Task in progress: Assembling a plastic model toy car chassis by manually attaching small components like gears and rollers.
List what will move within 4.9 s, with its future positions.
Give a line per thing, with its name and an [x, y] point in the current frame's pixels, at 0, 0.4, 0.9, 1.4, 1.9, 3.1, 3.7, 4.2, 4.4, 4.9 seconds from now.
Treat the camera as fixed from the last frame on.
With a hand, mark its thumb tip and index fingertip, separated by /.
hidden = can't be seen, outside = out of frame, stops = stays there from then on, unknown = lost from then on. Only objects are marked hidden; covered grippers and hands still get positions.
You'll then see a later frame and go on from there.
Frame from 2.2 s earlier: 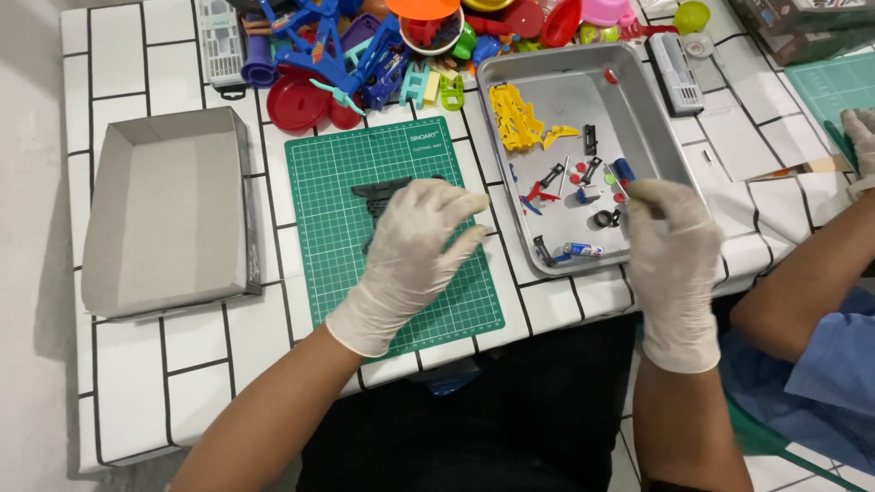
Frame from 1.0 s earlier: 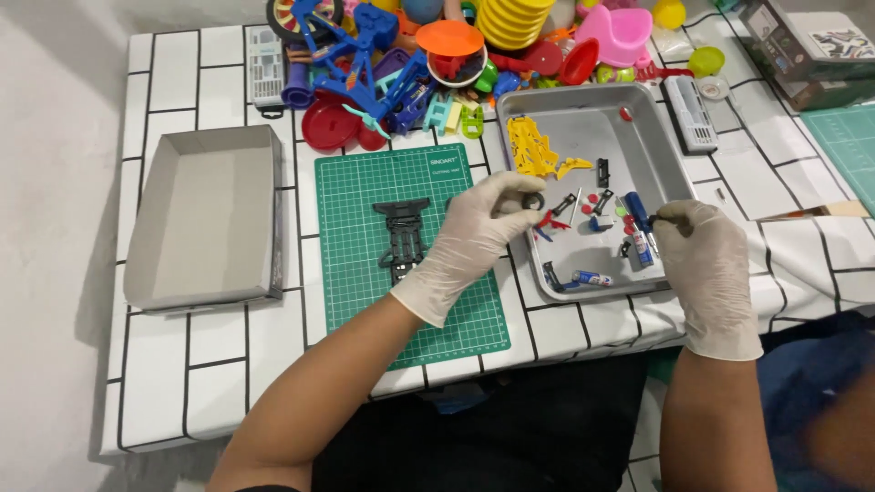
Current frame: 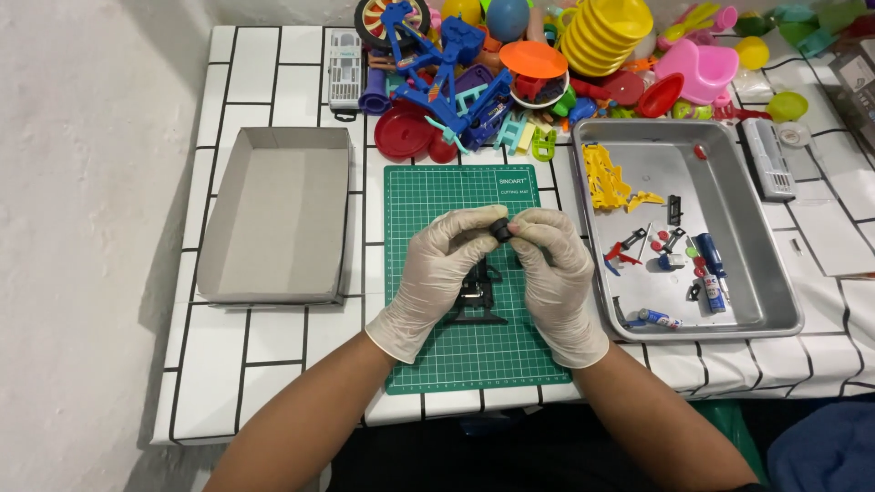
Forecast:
small black tire: [499, 230] [501, 237] [501, 231] [498, 232] hidden [529, 279] hidden hidden hidden hidden
left hand: [498, 237]/[497, 213] [500, 247]/[497, 218] [500, 234]/[501, 214] [496, 236]/[493, 217] [437, 202]/[447, 185] [440, 201]/[451, 187] [455, 242]/[465, 222] [452, 254]/[463, 240] stops
right hand: [507, 231]/[512, 227] [504, 244]/[512, 222] [503, 238]/[507, 230] [497, 246]/[501, 217] [526, 242]/[525, 223] [531, 289]/[528, 270] [503, 267]/[499, 241] [483, 269]/[478, 243] stops

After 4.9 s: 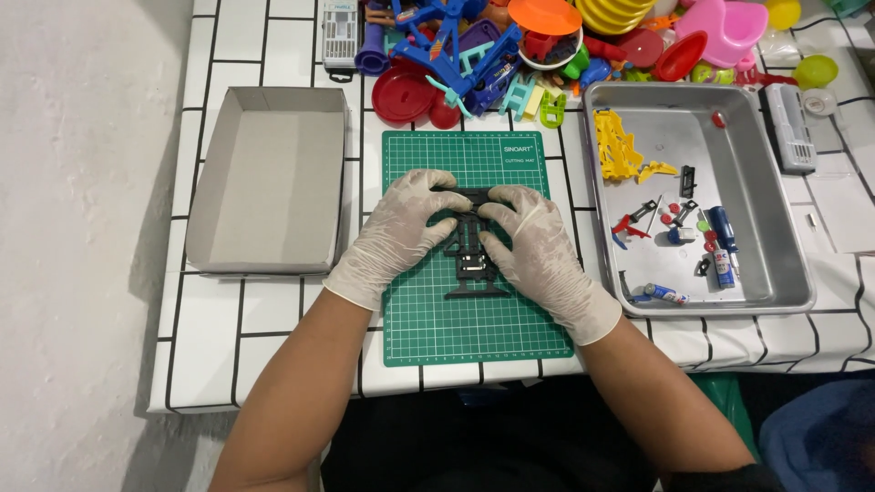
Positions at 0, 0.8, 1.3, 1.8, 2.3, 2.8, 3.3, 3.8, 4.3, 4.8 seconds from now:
black toy car chassis: [472, 245] [470, 244] [470, 244] [473, 242] [477, 247] [487, 248] stops
left hand: [453, 221]/[464, 212] [456, 217]/[468, 211] [455, 217]/[467, 206] [467, 225]/[475, 174] [470, 227]/[481, 168] [486, 232]/[500, 153] [487, 230]/[503, 154] [487, 230]/[501, 156] [483, 218]/[496, 162] [480, 217]/[492, 165]
right hand: [482, 238]/[479, 213] [482, 238]/[479, 214] [482, 239]/[479, 215] [491, 233]/[499, 192] [489, 235]/[497, 216] [494, 216]/[504, 204] [491, 221]/[494, 211] [500, 217]/[501, 207] [502, 222]/[502, 209] [497, 224]/[499, 210]

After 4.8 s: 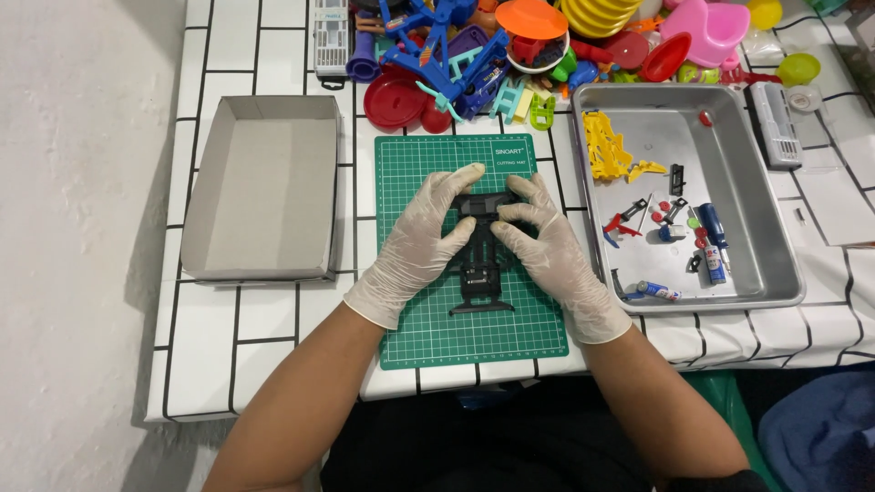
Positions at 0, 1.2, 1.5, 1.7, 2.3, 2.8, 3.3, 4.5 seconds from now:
black rectangular gear cover: [677, 179] [677, 179] [677, 179] [677, 179] [680, 174] [546, 184] [478, 215] [461, 206]
left hand: [473, 220]/[482, 168] [456, 201]/[472, 174] [448, 203]/[469, 188] [447, 204]/[470, 187] [446, 209]/[469, 194] [451, 209]/[469, 195] [471, 211]/[478, 185] [477, 209]/[470, 173]
right hand: [490, 227]/[491, 213] [541, 218]/[547, 203] [721, 167]/[725, 199] [717, 178]/[718, 185] [692, 179]/[686, 181] [550, 188]/[545, 181] [488, 218]/[479, 208] [474, 223]/[477, 200]

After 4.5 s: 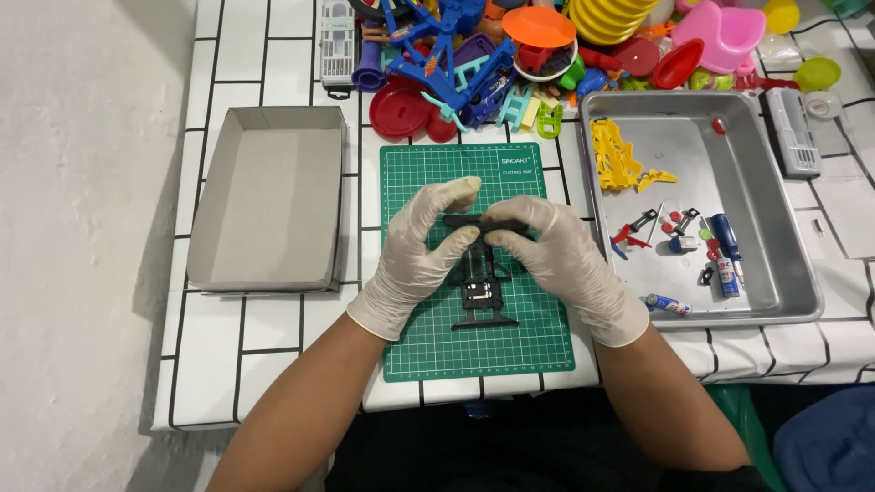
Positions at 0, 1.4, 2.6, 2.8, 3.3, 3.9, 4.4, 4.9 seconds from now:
left hand: [483, 224]/[476, 189] [459, 236]/[464, 232] stops

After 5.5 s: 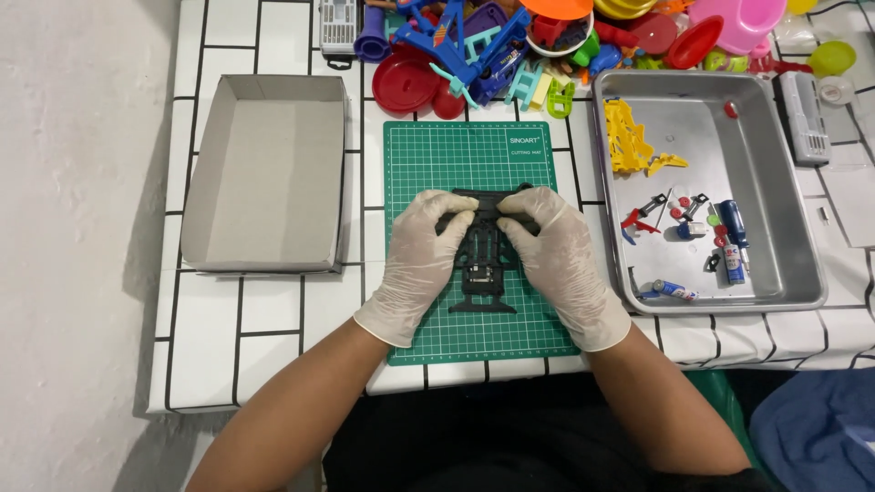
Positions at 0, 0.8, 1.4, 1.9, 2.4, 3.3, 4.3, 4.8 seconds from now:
black toy car chassis: [483, 250] [486, 245] [485, 241] [484, 237] [489, 238] [500, 236] [484, 245] [481, 245]
left hand: [471, 213]/[474, 206] [474, 206]/[474, 199] [477, 207]/[473, 203] [474, 210]/[438, 210] [483, 216]/[453, 199] [499, 226]/[497, 207] [468, 202]/[468, 204] [468, 196]/[469, 204]
right hand: [502, 222]/[499, 205] [502, 221]/[513, 199] [504, 218]/[510, 204] [501, 223]/[509, 204] [505, 222]/[511, 206] [504, 237]/[518, 224] [515, 206]/[542, 164] [488, 226]/[469, 188]

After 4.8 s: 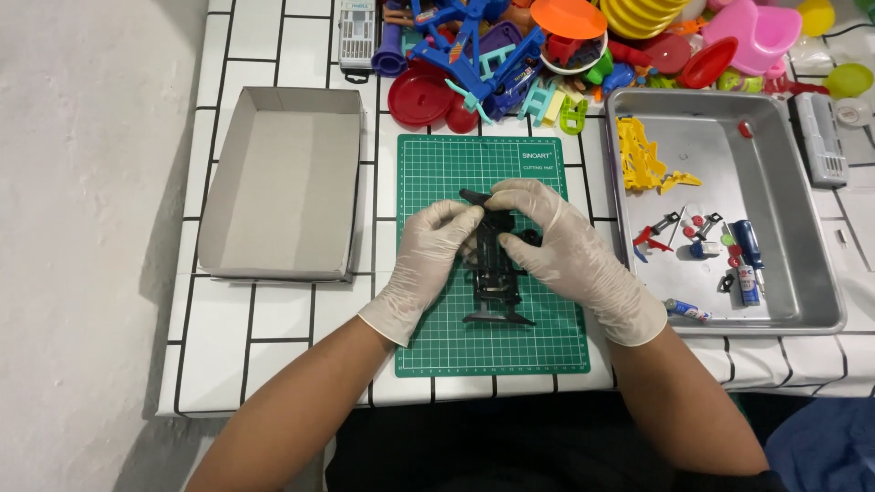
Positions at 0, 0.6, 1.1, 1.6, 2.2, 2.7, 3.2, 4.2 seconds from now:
black toy car chassis: [494, 260] [486, 263] [493, 262] [494, 264] [498, 265] [498, 265] [496, 258] [478, 233]
black rectangular gear cover: [496, 217] [492, 218] [496, 218] [499, 222] [505, 223] [504, 223] [498, 216] [475, 191]
left hand: [481, 210]/[482, 219] [485, 212]/[482, 223] [488, 217]/[490, 225] [489, 217]/[491, 223] [495, 222]/[494, 226] [494, 221]/[494, 226] [483, 215]/[485, 221] [460, 191]/[457, 193]
right hand: [501, 241]/[484, 203] [499, 246]/[494, 224] [502, 247]/[501, 226] [503, 245]/[498, 214] [508, 244]/[498, 209] [512, 236]/[503, 205] [523, 229]/[504, 204] [517, 249]/[508, 223]

